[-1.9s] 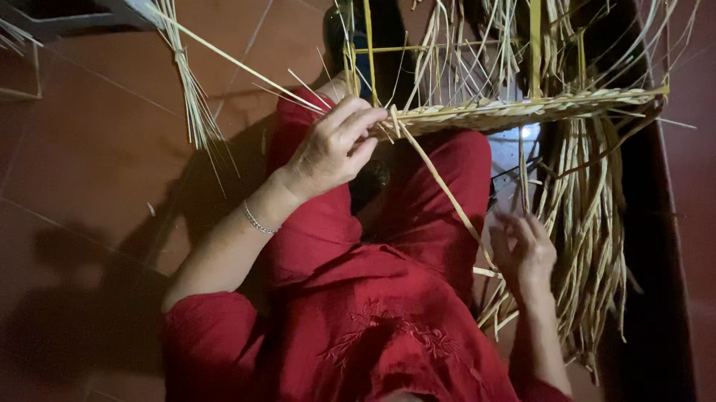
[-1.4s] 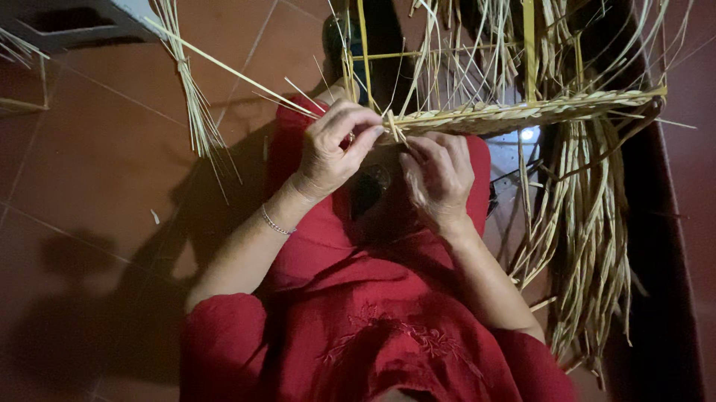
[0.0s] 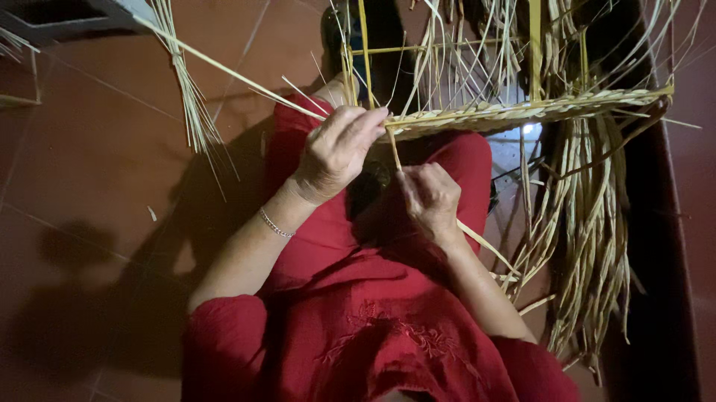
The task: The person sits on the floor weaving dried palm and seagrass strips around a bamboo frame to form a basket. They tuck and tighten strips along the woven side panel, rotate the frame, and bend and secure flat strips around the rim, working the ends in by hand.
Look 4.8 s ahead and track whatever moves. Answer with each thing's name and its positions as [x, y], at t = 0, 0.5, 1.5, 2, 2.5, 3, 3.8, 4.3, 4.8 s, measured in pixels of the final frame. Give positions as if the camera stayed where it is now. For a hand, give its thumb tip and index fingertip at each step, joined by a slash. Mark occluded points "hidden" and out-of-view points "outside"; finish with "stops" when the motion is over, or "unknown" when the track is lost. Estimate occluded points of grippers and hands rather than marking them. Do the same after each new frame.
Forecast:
long flat dried weaving strip: [425, 199] [433, 202] [502, 232] [402, 259] [338, 173] [350, 133] [336, 153] [304, 129] [456, 198]
left hand: [380, 129]/[381, 111] [381, 131]/[384, 123] [364, 131]/[363, 104] [383, 159]/[392, 145] [382, 116]/[380, 103] [393, 117]/[390, 100] [392, 124]/[393, 113] [390, 114]/[390, 109] [381, 118]/[389, 116]
right hand: [403, 173]/[406, 171] [422, 195]/[427, 195] [672, 300]/[621, 283] [428, 236]/[413, 241] [396, 158]/[393, 133] [394, 156]/[392, 133] [396, 142]/[403, 134] [407, 168]/[418, 167] [498, 246]/[512, 246]

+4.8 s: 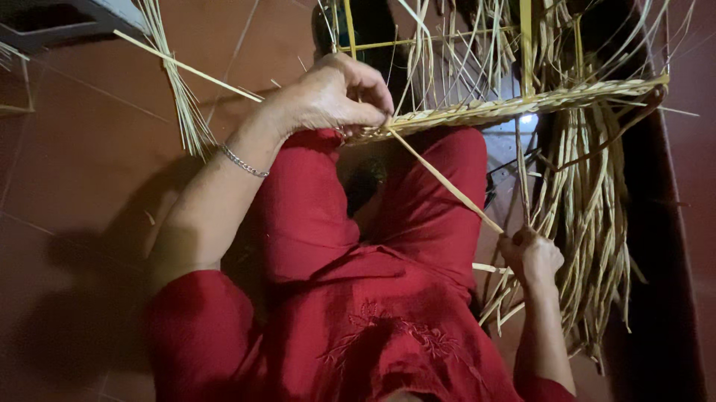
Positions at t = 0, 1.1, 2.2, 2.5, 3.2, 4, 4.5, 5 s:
basket frame with woven side panel: [492, 109] [495, 115] [502, 120] [494, 118] stops
long flat dried weaving strip: [456, 192] [433, 205] [410, 228] [329, 162] [408, 169] [427, 159] [443, 172] [452, 172]
left hand: [379, 117]/[386, 114] [380, 130]/[378, 127] [386, 144]/[392, 132] [375, 81]/[382, 80] [390, 117]/[393, 108] [392, 119]/[396, 114] [385, 116]/[396, 112] [375, 143]/[394, 127]
right hand: [500, 239]/[513, 238] [445, 216]/[447, 216] [431, 231]/[433, 241] [420, 165]/[418, 141] [407, 163]/[406, 138] [403, 145]/[420, 138] [478, 203]/[484, 205] [501, 206]/[512, 192]

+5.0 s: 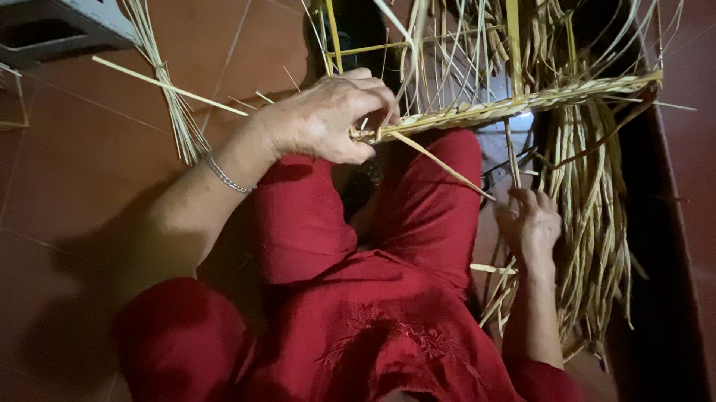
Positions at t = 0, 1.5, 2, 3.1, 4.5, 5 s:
long flat dried weaving strip: [447, 169] [526, 238] [423, 193] [426, 198] [450, 156] [444, 192]
left hand: [365, 143]/[383, 126] [370, 89]/[388, 94] [396, 136]/[377, 83] [375, 97]/[380, 96] [389, 123]/[395, 114] [379, 115]/[389, 115]
right hand: [497, 202]/[509, 187] [586, 300]/[556, 292] [432, 227]/[452, 240] [437, 195]/[434, 198] [395, 144]/[403, 135] [476, 239]/[484, 233]

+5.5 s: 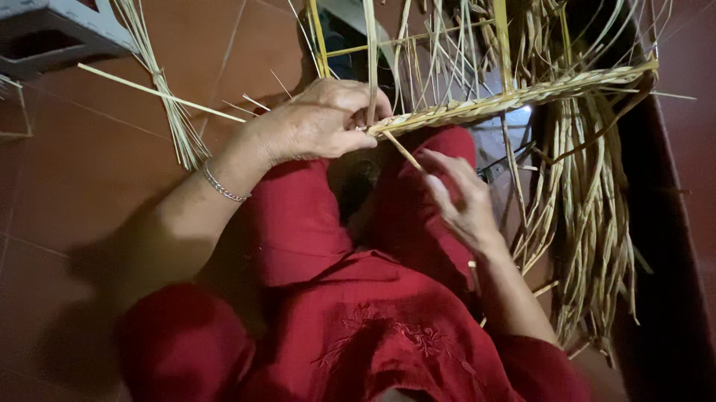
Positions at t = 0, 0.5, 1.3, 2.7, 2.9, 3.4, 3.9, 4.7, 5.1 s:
long flat dried weaving strip: [414, 162] [410, 164] [493, 219] [386, 169] [398, 172] [393, 172] [433, 167] [426, 166] [411, 198]
left hand: [374, 142]/[380, 118] [381, 137]/[377, 126] [371, 108]/[387, 91] [396, 104]/[390, 101] [393, 130]/[393, 106] [391, 107]/[394, 111] [391, 117]/[393, 112] [390, 117]/[385, 119] [389, 112]/[384, 114]
right hand: [430, 180]/[432, 158] [413, 168]/[424, 173] [541, 190]/[539, 208] [406, 159]/[405, 136] [405, 164]/[404, 137] [395, 150]/[407, 133] [463, 191]/[465, 190] [415, 154]/[426, 161] [399, 186]/[408, 190]

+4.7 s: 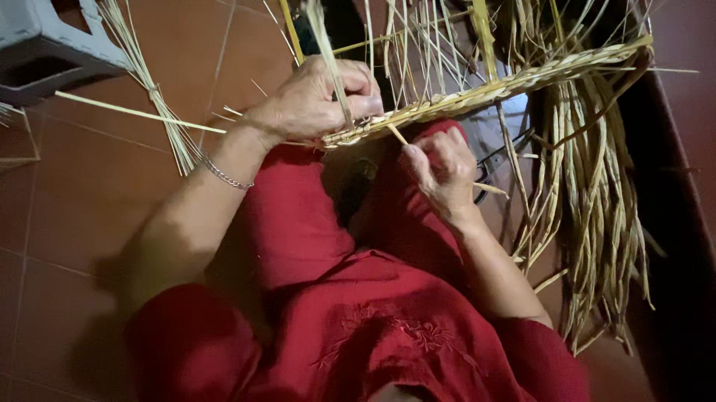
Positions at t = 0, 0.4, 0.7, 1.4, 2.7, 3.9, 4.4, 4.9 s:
long flat dried weaving strip: [420, 156] [407, 190] [435, 195] [423, 176] [402, 155] [436, 170] [424, 150] [430, 156]
left hand: [376, 109]/[372, 110] [375, 103]/[370, 106] [366, 99]/[381, 101] [392, 115]/[362, 52] [374, 121]/[378, 111] [375, 120]/[388, 116] [355, 138]/[382, 123] [373, 141]/[381, 125]
right hand: [408, 144]/[419, 152] [394, 178]/[403, 182] [461, 219]/[448, 206] [441, 211]/[446, 233] [389, 158]/[395, 134] [469, 202]/[474, 198] [433, 177]/[438, 148] [406, 143]/[420, 145]

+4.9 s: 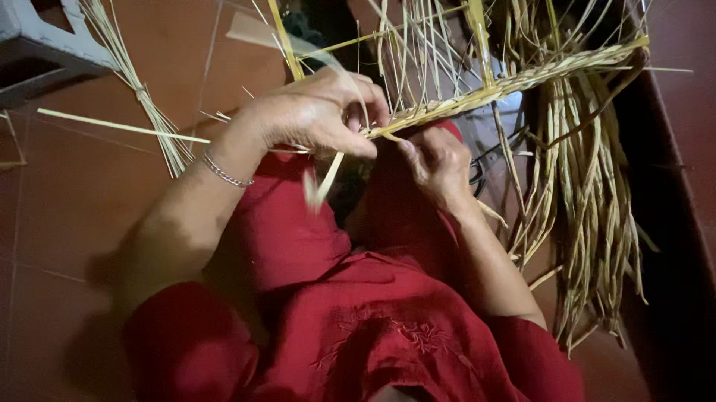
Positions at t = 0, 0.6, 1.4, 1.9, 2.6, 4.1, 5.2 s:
long flat dried weaving strip: [425, 156] [447, 184] [414, 157] [426, 126] [431, 128] [431, 170] [476, 183]
left hand: [368, 144]/[376, 127] [372, 132]/[374, 120] [387, 116]/[370, 59] [379, 86]/[373, 76] [382, 119]/[381, 96] [366, 124]/[392, 104] [383, 134]/[378, 126]
right hand: [401, 144]/[415, 145] [470, 191]/[460, 179] [424, 186]/[445, 207] [416, 137]/[411, 129] [400, 148]/[389, 128] [470, 207]/[470, 175] [506, 205]/[499, 202]

